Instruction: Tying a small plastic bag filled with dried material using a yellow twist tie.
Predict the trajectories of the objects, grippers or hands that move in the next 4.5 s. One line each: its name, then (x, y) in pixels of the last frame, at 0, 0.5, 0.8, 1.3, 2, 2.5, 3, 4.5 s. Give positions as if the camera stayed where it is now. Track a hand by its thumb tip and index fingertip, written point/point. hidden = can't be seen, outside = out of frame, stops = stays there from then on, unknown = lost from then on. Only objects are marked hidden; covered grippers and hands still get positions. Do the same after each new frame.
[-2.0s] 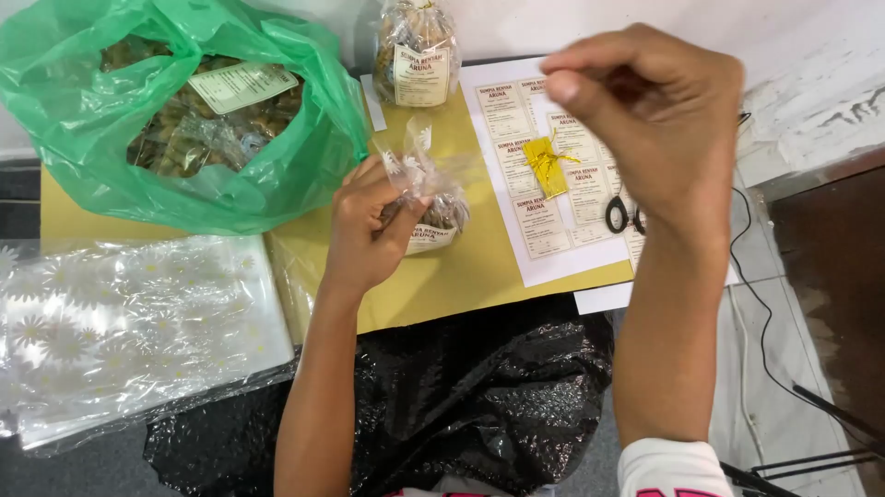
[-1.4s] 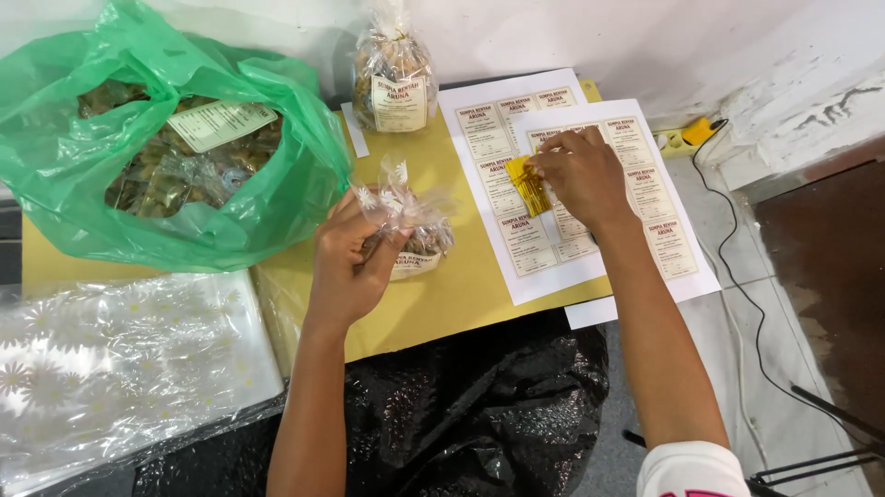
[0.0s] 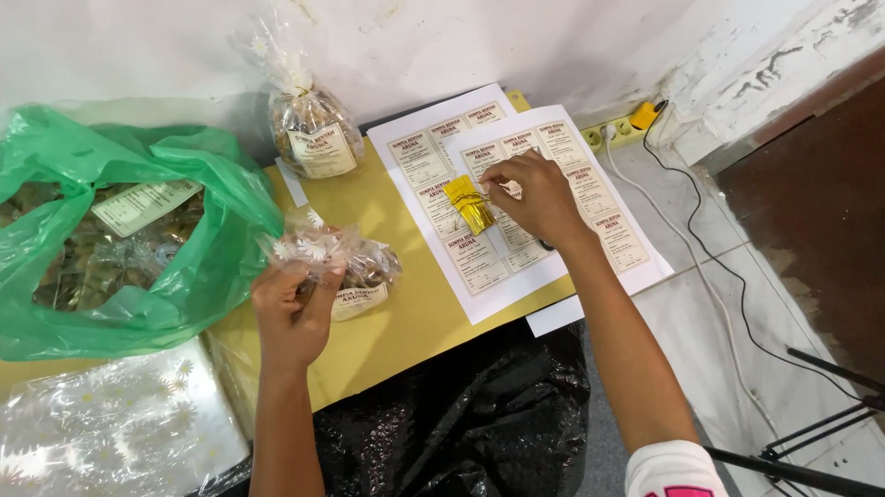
small clear labeled bag of dried material: (351, 275) (377, 259) (372, 259) (360, 262) (350, 255) (349, 259) (352, 265) (360, 264)
yellow twist tie: hidden (485, 220) (399, 270) (349, 282) (309, 266) (318, 270) (335, 275) hidden
left hand: (338, 265)/(328, 299) (358, 250)/(348, 281) (360, 248)/(356, 269) (360, 246)/(367, 246) (356, 249)/(365, 238) (341, 248)/(358, 240) (339, 252)/(355, 253) (342, 244)/(359, 244)
right hand: (489, 188)/(484, 182) (493, 209)/(490, 203) (420, 248)/(417, 243) (366, 261)/(366, 249) (334, 257)/(336, 254) (332, 256)/(335, 255) (364, 252)/(367, 245) (370, 228)/(364, 213)

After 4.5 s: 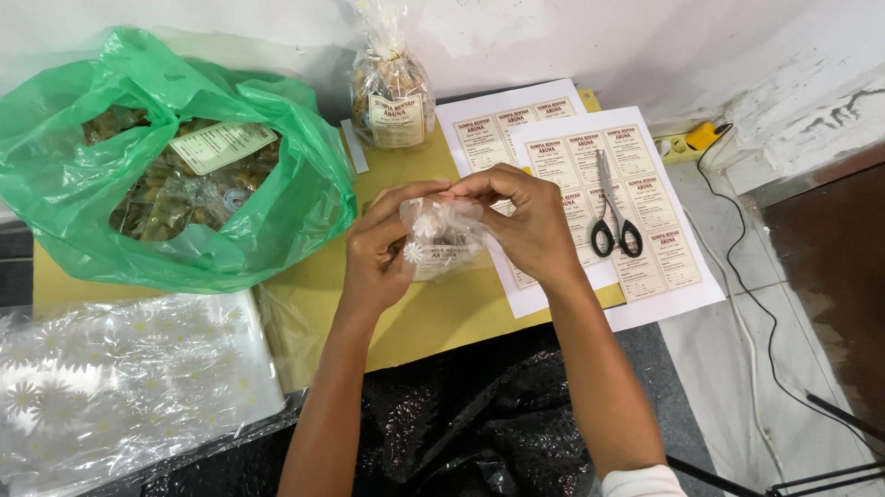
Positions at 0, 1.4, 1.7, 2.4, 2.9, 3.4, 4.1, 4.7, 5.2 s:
small clear labeled bag of dried material: (441, 242) (443, 235) (446, 237) (430, 245) (436, 234) (423, 234) (415, 237) (411, 227) (411, 229)
left hand: (431, 218)/(447, 221) (420, 208)/(436, 206) (432, 209)/(444, 209) (396, 210)/(404, 207) (420, 238)/(436, 236) (395, 231)/(415, 247) (397, 239)/(424, 243) (408, 234)/(421, 245) (410, 247)/(417, 251)
right hand: (453, 206)/(451, 191) (446, 217)/(456, 201) (430, 213)/(451, 199) (428, 203)/(448, 206) (426, 202)/(446, 225) (431, 244)/(440, 237) (448, 234)/(430, 219) (428, 249)/(448, 225) (424, 234)/(419, 234)

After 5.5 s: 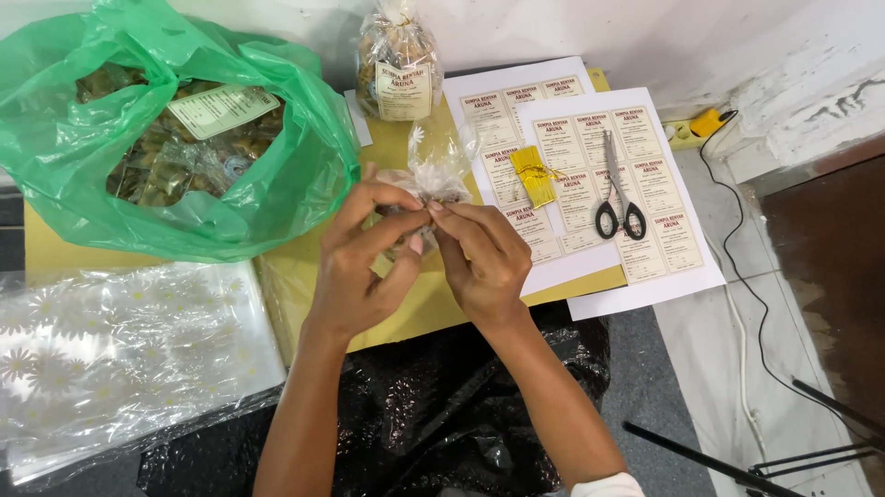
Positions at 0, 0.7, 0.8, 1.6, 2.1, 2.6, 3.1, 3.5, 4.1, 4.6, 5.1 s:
small clear labeled bag of dried material: (426, 207) (418, 224) (419, 225) (417, 222) (417, 217) (416, 221) (422, 220) (425, 213) (434, 217) (436, 216) (442, 212)
yellow twist tie: (430, 202) hidden hidden hidden (442, 197) hidden hidden hidden (454, 182) hidden hidden
left hand: (414, 233)/(427, 223) (424, 210)/(444, 191) (419, 209)/(445, 187) (403, 203)/(419, 179) (414, 195)/(416, 177) (412, 197)/(418, 175) (407, 202)/(423, 179) (429, 182)/(422, 178) (435, 177)/(432, 177) (444, 181)/(437, 185) (442, 193)/(436, 195)
right hand: (436, 210)/(429, 211) (450, 217)/(443, 214) (450, 217)/(442, 220) (450, 204)/(449, 201) (464, 209)/(463, 202) (444, 204)/(449, 196) (455, 201)/(447, 206) (443, 205)/(438, 212) (455, 198)/(449, 200) (455, 189)/(454, 193) (479, 197)/(476, 207)

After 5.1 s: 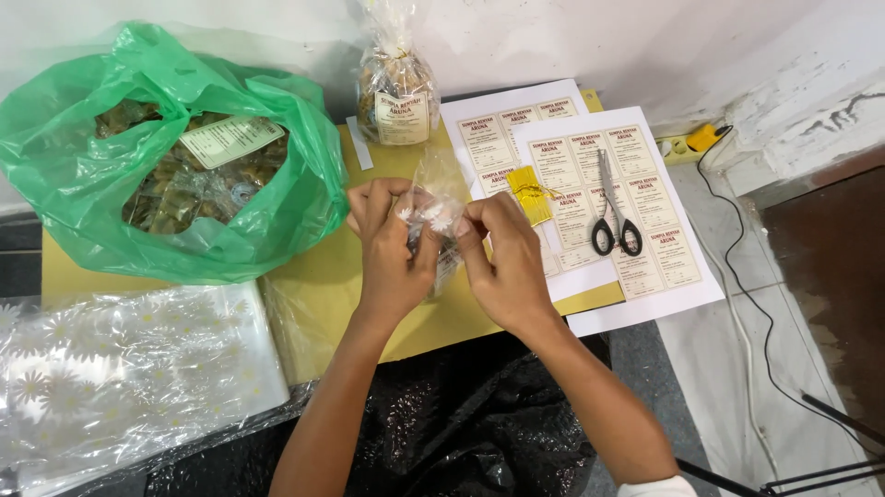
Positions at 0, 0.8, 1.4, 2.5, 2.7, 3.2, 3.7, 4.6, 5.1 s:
small clear labeled bag of dried material: (436, 235) (435, 237) (434, 246) (425, 250) (430, 253) (426, 261) (426, 266) (419, 275) (410, 277)
left hand: (436, 216)/(429, 218) (441, 214)/(437, 214) (431, 235)/(409, 230) (417, 248)/(414, 249) (413, 253)/(413, 251) (406, 253)/(410, 253) (409, 264)/(412, 257) (422, 267)/(421, 246) (439, 267)/(420, 271)
right hand: (470, 220)/(468, 229) (462, 228)/(459, 235) (468, 235)/(472, 241) (445, 251)/(446, 248) (437, 246)/(444, 245) (446, 251)/(442, 242) (437, 253)/(445, 263) (450, 275)/(452, 288) (445, 238)/(442, 248)

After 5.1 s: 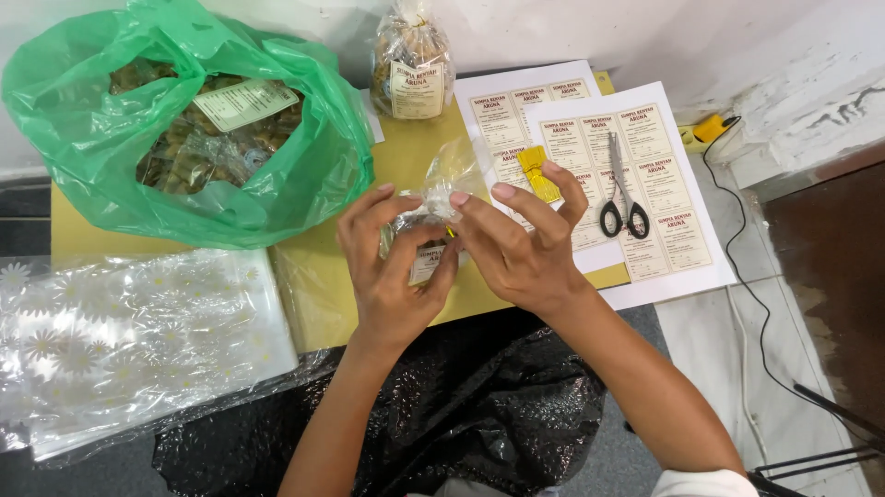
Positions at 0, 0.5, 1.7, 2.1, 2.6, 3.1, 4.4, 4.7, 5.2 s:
left hand: (458, 233)/(440, 235) (438, 229)/(442, 236) (431, 230)/(414, 214) (431, 232)/(414, 234) (427, 236)/(402, 190) (441, 219)/(430, 217) (429, 228)/(429, 221) (439, 223)/(424, 220) (423, 215)/(416, 227)
right hand: (467, 202)/(462, 212) (455, 221)/(470, 236) (454, 203)/(457, 190) (449, 200)/(452, 187) (468, 236)/(479, 236) (465, 221)/(463, 233) (479, 235)/(480, 242) (462, 239)/(448, 240) (439, 232)/(451, 243)

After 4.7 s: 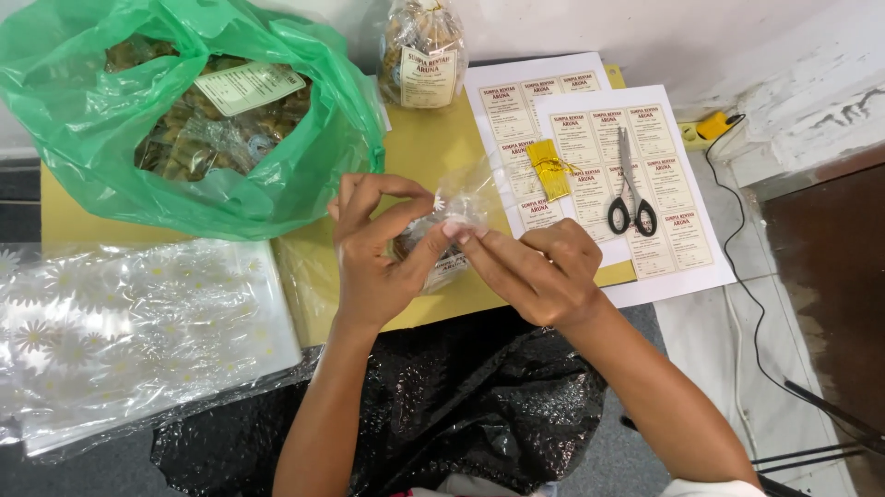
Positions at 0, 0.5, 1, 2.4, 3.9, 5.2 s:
small clear labeled bag of dried material: (440, 246) (439, 240) (440, 233) (455, 192) stops
left hand: (455, 220)/(439, 216) (438, 211)/(430, 223) (433, 207)/(422, 225) (449, 166)/(443, 179) (449, 168)/(448, 182) (453, 166)/(452, 183)
right hand: (481, 237)/(466, 237) (458, 229)/(469, 240) (460, 235)/(468, 235) (470, 188)/(476, 191) (473, 189)/(472, 180) (478, 183)/(480, 185)

